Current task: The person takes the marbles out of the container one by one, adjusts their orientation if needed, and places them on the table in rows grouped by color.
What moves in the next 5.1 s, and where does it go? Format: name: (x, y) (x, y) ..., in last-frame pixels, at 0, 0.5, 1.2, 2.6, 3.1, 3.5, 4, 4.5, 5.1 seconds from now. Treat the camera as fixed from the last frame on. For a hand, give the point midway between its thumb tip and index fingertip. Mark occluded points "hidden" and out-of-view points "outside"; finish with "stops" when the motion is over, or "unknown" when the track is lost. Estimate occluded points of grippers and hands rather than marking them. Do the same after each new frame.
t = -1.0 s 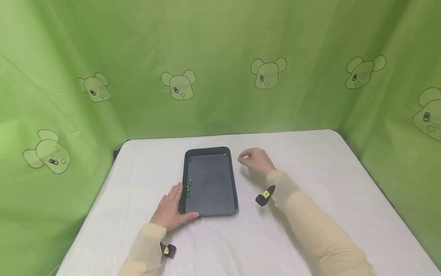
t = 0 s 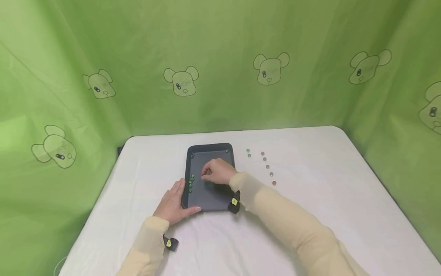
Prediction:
green glass marble: hidden hidden hidden (191, 182) (227, 161) (250, 159) stops
right hand: (213, 177) (206, 180) (202, 187) (202, 183) (238, 161) (261, 158) (263, 161) stops

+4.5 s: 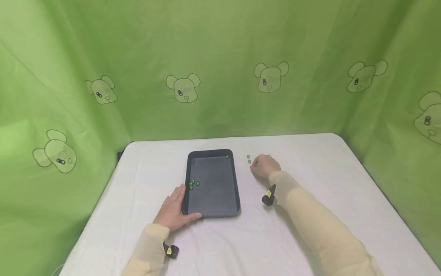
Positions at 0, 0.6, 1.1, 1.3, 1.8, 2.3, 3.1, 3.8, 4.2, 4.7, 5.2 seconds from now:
green glass marble: (198, 183) (198, 183) (198, 183) (198, 183) (198, 183) (198, 183) (199, 182) (198, 183) (203, 179) (229, 169) (251, 174)
right hand: (263, 168) (263, 168) (260, 161) (256, 159) (242, 161) (221, 171) (209, 182) (209, 184) (214, 179) (239, 169) (262, 173)

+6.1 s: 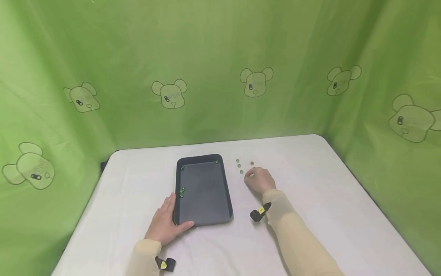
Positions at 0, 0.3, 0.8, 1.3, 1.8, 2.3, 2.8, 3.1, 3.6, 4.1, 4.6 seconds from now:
right hand: (256, 176) (253, 177) (253, 177) (254, 174) (248, 170) (235, 168) (217, 172) (206, 180) (193, 194) stops

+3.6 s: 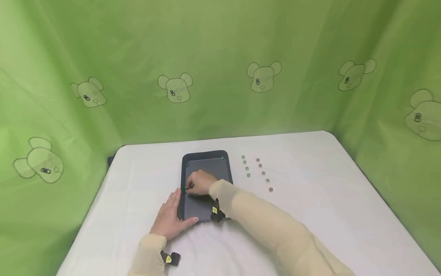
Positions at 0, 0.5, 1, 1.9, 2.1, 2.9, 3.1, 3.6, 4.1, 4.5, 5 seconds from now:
green glass marble: hidden (185, 189) (186, 190) (228, 168) (242, 167) (251, 183) stops
right hand: (198, 190) (198, 192) (199, 191) (239, 168) (252, 168) (263, 180) (263, 180) (263, 182) (263, 182) (263, 178) (250, 168)

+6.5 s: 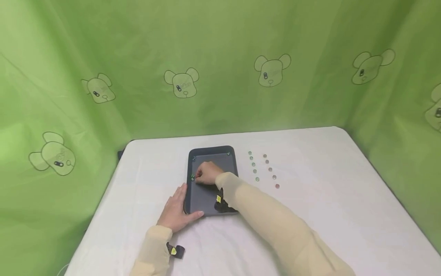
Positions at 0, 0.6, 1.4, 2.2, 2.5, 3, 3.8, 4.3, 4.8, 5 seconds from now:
green glass marble: (193, 179) (193, 180) (201, 177) (247, 174) (258, 182) (259, 185) stops
right hand: (206, 180) (204, 181) (212, 177) (257, 175) (267, 180) (270, 185) (270, 183) (261, 167) (233, 162) (225, 165)

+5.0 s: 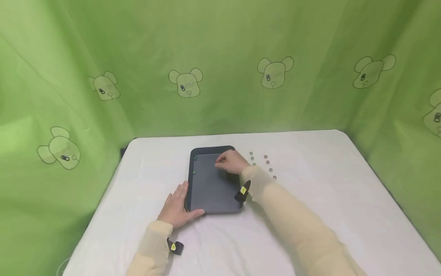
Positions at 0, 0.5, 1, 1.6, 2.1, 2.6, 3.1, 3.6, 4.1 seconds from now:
green glass marble: (194, 172) (194, 172) (194, 172) (194, 171) (203, 165) (229, 149) (248, 144) (249, 146) (248, 149)
right hand: (226, 164) (214, 169) (207, 171) (205, 171) (214, 165) (240, 150) (258, 143) (259, 144) (257, 147)

